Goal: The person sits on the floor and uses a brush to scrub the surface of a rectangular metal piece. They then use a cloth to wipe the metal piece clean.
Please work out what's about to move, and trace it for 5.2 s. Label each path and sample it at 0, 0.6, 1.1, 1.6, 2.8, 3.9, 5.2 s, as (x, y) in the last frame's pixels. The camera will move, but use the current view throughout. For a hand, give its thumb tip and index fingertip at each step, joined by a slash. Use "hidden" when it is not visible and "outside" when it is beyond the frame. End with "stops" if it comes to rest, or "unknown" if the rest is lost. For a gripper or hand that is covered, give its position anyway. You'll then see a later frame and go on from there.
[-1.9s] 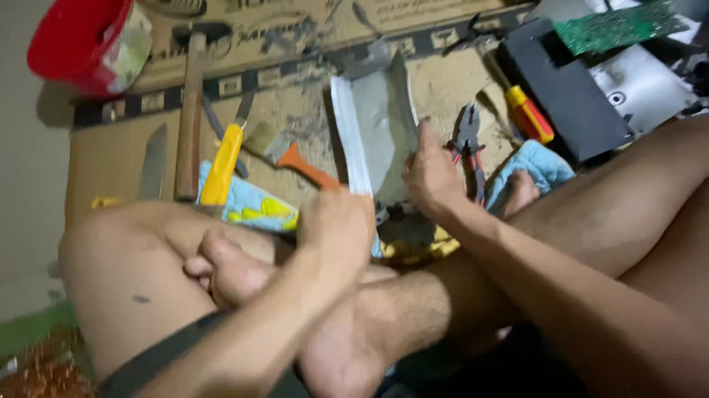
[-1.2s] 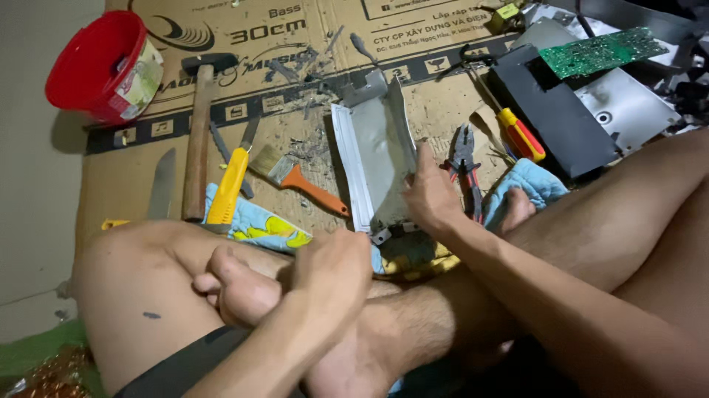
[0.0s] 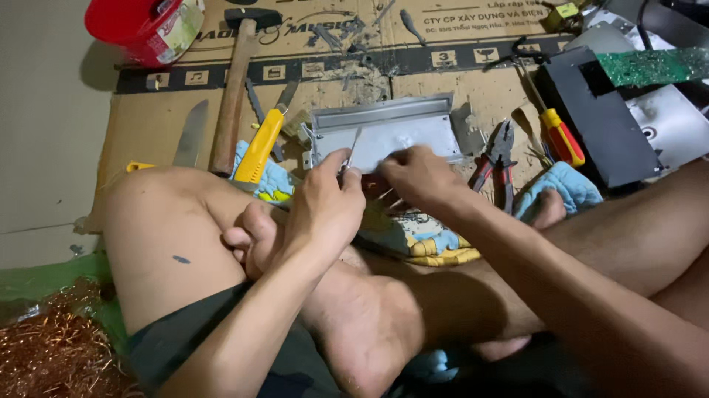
rectangular gray metal casing: (388, 135) (383, 151) (413, 178) (405, 178) (383, 144) (395, 175) (379, 125)
thin metal scraping tool: (351, 151) (355, 155) (410, 137) (424, 111) hidden hidden hidden
left hand: (350, 169)/(349, 154) (354, 170)/(354, 161) (404, 152)/(407, 152) (419, 123)/(420, 124) (441, 144)/(440, 146) (410, 122)/(403, 124) (435, 131)/(446, 137)
right hand: (372, 164)/(371, 175) (400, 122)/(401, 124) (417, 160)/(426, 157) (420, 158)/(427, 160) (422, 157)/(426, 154) (415, 156)/(425, 156) (421, 166)/(423, 157)

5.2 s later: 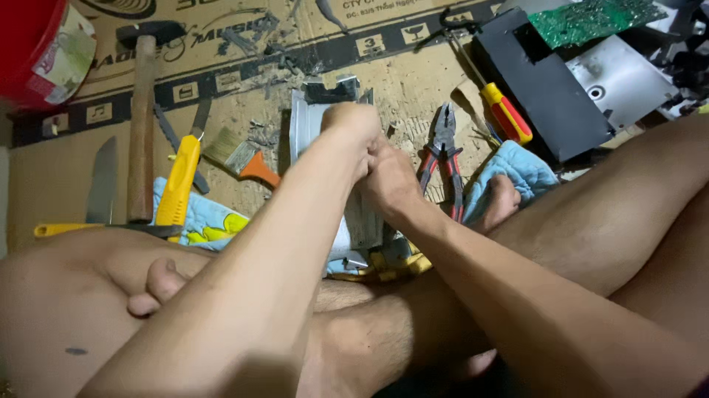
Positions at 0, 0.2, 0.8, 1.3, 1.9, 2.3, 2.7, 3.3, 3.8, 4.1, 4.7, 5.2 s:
rectangular gray metal casing: (308, 133) (307, 128) (386, 173) (384, 180) (383, 178) (383, 176) (382, 179) (385, 180) (384, 181) (382, 177) stops
left hand: (368, 131)/(379, 136) (358, 106)/(364, 111) (278, 146)/(284, 143) (277, 158)/(280, 162) (280, 145)/(281, 151) (292, 157)/(299, 163) (287, 160)/(294, 166) (289, 161)/(292, 162) (293, 162)/(296, 164) (312, 146)/(305, 146) (321, 150)/(321, 152) (330, 152)/(329, 154)
right hand: (362, 170)/(365, 158) (375, 150)/(371, 145) (365, 142)/(375, 127) (359, 151)/(371, 126) (356, 147)/(371, 121) (358, 145)/(371, 121) (358, 147)/(371, 121) (358, 148)/(370, 121) (354, 146)/(370, 121) (359, 148)/(373, 127) (357, 142)/(374, 122) (359, 139)/(375, 121)

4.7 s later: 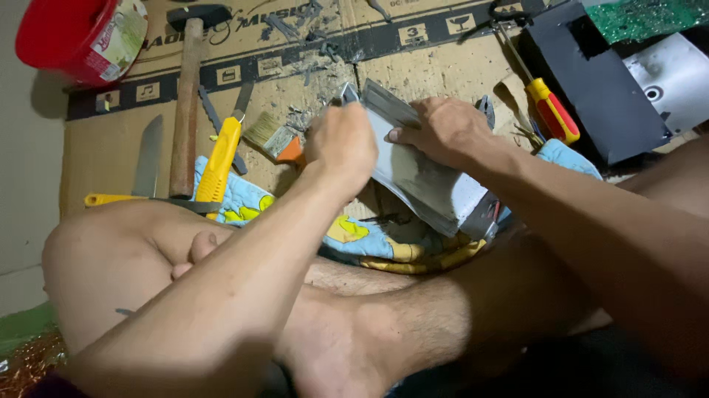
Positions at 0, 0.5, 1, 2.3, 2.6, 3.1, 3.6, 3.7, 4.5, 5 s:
rectangular gray metal casing: (417, 169) (415, 166) (413, 171) (414, 170) (413, 174) (399, 187) (375, 176) (371, 178) (386, 185) (409, 177)
left hand: (360, 136)/(359, 139) (369, 138)/(368, 141) (369, 135)/(365, 139) (379, 117)/(377, 120) (356, 122)/(356, 128) (326, 172)/(322, 178) (344, 187)/(340, 191) (344, 189)/(340, 189) (331, 190)/(328, 197) (327, 196)/(327, 199)
right hand: (397, 130)/(414, 112) (399, 128)/(415, 111) (396, 135)/(414, 117) (422, 129)/(430, 119) (386, 144)/(409, 117) (355, 152)/(397, 152) (367, 127)/(380, 119) (372, 146)/(363, 123) (350, 220)/(351, 165) (379, 229)/(359, 184)

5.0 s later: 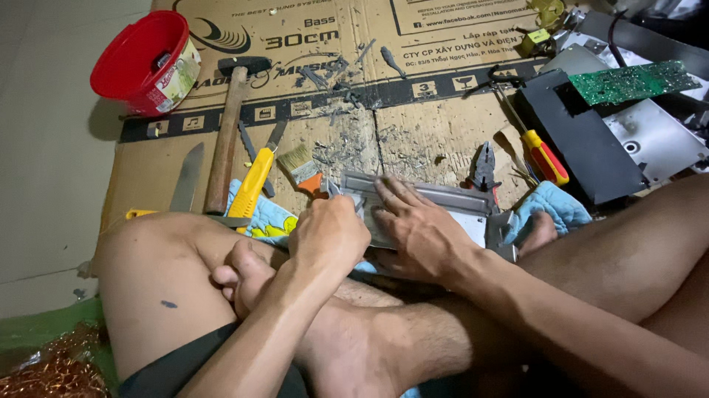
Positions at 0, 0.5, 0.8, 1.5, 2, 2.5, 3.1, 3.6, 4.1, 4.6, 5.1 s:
rectangular gray metal casing: (421, 210) (420, 214) (420, 212) (417, 210) (416, 210) (419, 214) (419, 214) (406, 213) (425, 178) (430, 162) (410, 138)
thin metal scraping tool: hidden hidden hidden hidden hidden hidden hidden (329, 195) (321, 199) (342, 207) (368, 220)
left hand: (352, 221)/(350, 224) (340, 212)/(336, 213) (336, 211)/(337, 214) (339, 210)/(342, 215) (346, 203)/(349, 207) (345, 211)/(348, 219) (344, 212)/(346, 218) (328, 197)/(331, 199) (316, 211)/(318, 206) (333, 220)/(334, 216) (352, 226)/(363, 228)
right hand: (392, 255)/(376, 214) (379, 247)/(386, 219) (379, 248)/(388, 217) (379, 248)/(386, 217) (380, 249)/(385, 215) (377, 247)/(387, 216) (379, 255)/(383, 211) (393, 252)/(396, 207) (438, 214)/(422, 216) (413, 188)/(417, 217) (427, 189)/(440, 159)

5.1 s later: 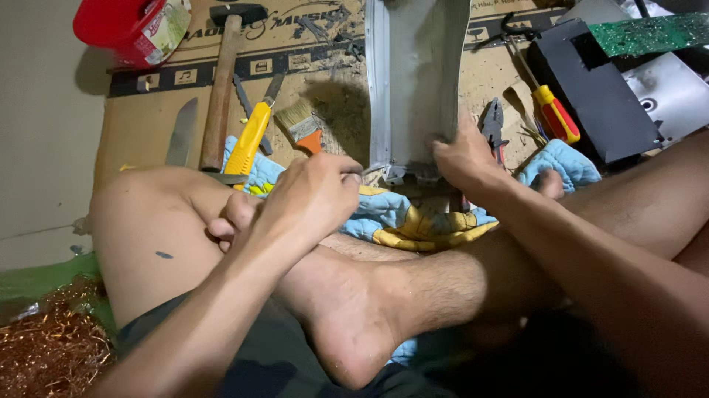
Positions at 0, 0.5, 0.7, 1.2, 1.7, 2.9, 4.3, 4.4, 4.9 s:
rectangular gray metal casing: (414, 88) (415, 89) (413, 89) (410, 91) (406, 92) (401, 94) (403, 88) stops
thin metal scraping tool: (369, 170) (382, 181) (383, 179) (383, 174) hidden (378, 183) stops
left hand: (352, 175)/(363, 179) (372, 182)/(380, 184) (372, 182)/(379, 185) (375, 181)/(383, 187) (383, 183)/(387, 188) (372, 184)/(381, 192) (373, 195)/(383, 196) stops
right hand: (431, 144)/(445, 113) (430, 139)/(440, 124) stops

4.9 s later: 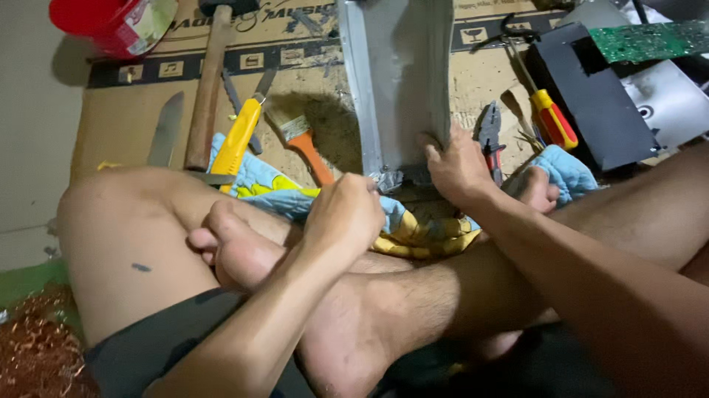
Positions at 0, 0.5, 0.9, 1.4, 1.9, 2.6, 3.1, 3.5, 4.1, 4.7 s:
rectangular gray metal casing: (399, 88) (399, 95) (396, 94) (394, 98) (397, 100) (399, 97) (396, 101) stops
thin metal scraping tool: (376, 185) (375, 188) (380, 200) (376, 198) (378, 196) hidden hidden hidden hidden hidden
left hand: (370, 195)/(382, 198) (370, 197)/(378, 195) (372, 212)/(384, 212) (371, 203)/(381, 208) (373, 206)/(381, 205) (375, 208)/(381, 202) (375, 208)/(381, 204) (371, 215)/(379, 214) (372, 212)/(380, 210) (374, 210)/(382, 206)

